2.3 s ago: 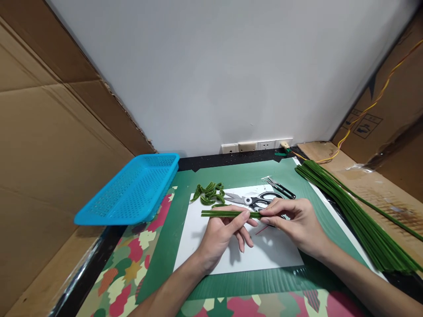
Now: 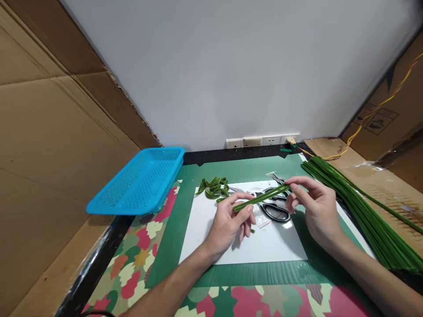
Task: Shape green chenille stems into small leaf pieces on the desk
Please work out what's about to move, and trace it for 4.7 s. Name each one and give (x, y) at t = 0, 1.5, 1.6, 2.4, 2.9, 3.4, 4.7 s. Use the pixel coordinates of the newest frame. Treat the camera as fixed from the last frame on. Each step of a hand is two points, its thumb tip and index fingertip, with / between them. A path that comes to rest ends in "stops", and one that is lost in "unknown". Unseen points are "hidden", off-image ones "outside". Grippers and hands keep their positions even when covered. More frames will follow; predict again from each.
folded green chenille stem: (262, 197) (270, 206) (279, 199) (267, 206) (256, 206) (263, 209) (256, 202)
left hand: (255, 204)/(254, 199) (257, 211)/(264, 209) (258, 212)/(265, 210) (257, 206)/(258, 203) (255, 201)/(254, 206) (256, 204)/(256, 209) (255, 201)/(254, 211)
right hand: (289, 184)/(285, 183) (265, 210)/(264, 205) (269, 204)/(269, 201) (263, 216)/(264, 211) (272, 209)/(266, 210) (273, 210)/(268, 211) (270, 211)/(261, 205)

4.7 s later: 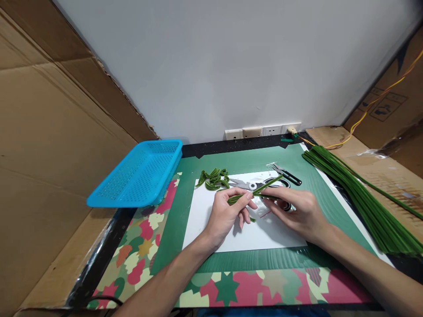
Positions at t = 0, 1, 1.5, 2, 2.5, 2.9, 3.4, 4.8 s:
folded green chenille stem: (255, 193) (256, 197) (256, 199) (253, 195) (255, 199) (256, 202) (257, 204) (260, 208)
left hand: (254, 192)/(253, 201) (257, 197)/(254, 205) (257, 199)/(253, 206) (254, 197)/(251, 203) (256, 199)/(253, 205) (259, 202)/(255, 207) (260, 204)/(256, 209) (263, 210)/(257, 214)
right hand: (270, 201)/(260, 195) (269, 204)/(260, 201) (271, 208)/(261, 203) (278, 199)/(259, 195) (271, 209)/(259, 204) (276, 201)/(263, 204) (276, 201)/(266, 207) (277, 204)/(266, 208)

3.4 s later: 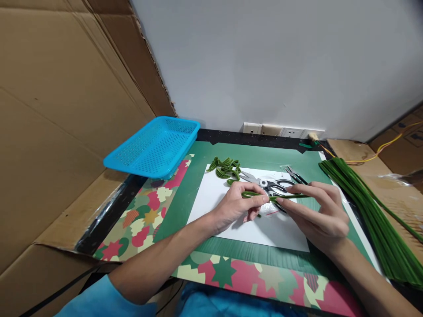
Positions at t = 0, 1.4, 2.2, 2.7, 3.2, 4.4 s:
folded green chenille stem: (270, 198) (272, 203) (270, 208) (276, 206) (273, 202) (276, 206)
left hand: (274, 198)/(267, 203) (276, 205)/(267, 208) (276, 209)/(269, 211) (270, 212)/(274, 215) (273, 203)/(270, 206) (276, 208)/(275, 211)
right hand: (289, 200)/(280, 203) (290, 202)/(279, 203) (282, 207)/(274, 208) (273, 204)/(281, 217) (286, 208)/(278, 202) (288, 211)/(275, 204)

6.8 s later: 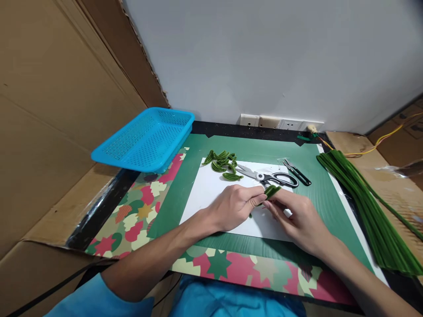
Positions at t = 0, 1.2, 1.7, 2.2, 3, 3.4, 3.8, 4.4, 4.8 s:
folded green chenille stem: (270, 192) (271, 190) (270, 195) (272, 194) (282, 193) (279, 194) (276, 192) (276, 210) (276, 210)
left hand: (264, 198)/(252, 208) (273, 192)/(266, 193) (272, 195)/(259, 211) (274, 200)/(259, 215) (279, 202)/(264, 208) (274, 195)/(262, 203) (268, 184)/(258, 194) (268, 186)/(267, 189) (265, 201)/(267, 194)
right hand: (267, 203)/(267, 211) (287, 178)/(288, 198) (277, 189)/(277, 208) (272, 190)/(277, 204) (288, 178)/(284, 182) (286, 177)/(285, 185) (270, 197)/(272, 183) (275, 193)/(269, 186) (275, 188)/(271, 193)

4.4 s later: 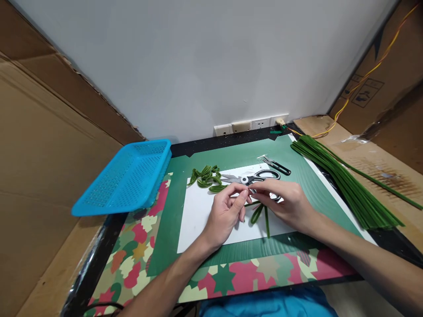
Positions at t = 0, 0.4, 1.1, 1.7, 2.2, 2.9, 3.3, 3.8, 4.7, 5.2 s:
folded green chenille stem: (260, 210) (260, 210) (256, 213) (248, 193) (252, 196) (251, 192) (248, 194) (246, 192) (248, 188) (248, 192)
left hand: (248, 192)/(250, 194) (253, 205)/(253, 198) (256, 213)/(254, 210) (248, 198)/(249, 192) (247, 201)/(253, 196) (249, 191)/(248, 195) (252, 193)/(251, 202) (250, 193)/(246, 192) (252, 195)/(250, 192) (256, 199)/(253, 196)
right hand: (257, 195)/(249, 191) (258, 190)/(256, 196) (259, 191)/(259, 197) (258, 193)/(256, 192) (258, 192)/(255, 183) (257, 190)/(257, 186) (261, 192)/(257, 186) (261, 191)/(257, 188) (255, 200)/(253, 198) (258, 198)/(255, 200)

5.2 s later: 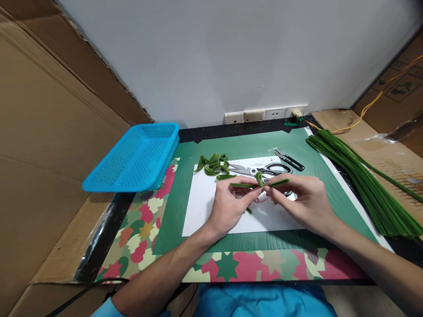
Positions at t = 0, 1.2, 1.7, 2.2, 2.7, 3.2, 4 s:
left hand: (267, 190)/(262, 187) (271, 196)/(268, 196) (269, 193)/(268, 188) (267, 194)/(268, 190) (268, 191)/(261, 195) (264, 192)/(259, 196) (264, 188)/(258, 191)

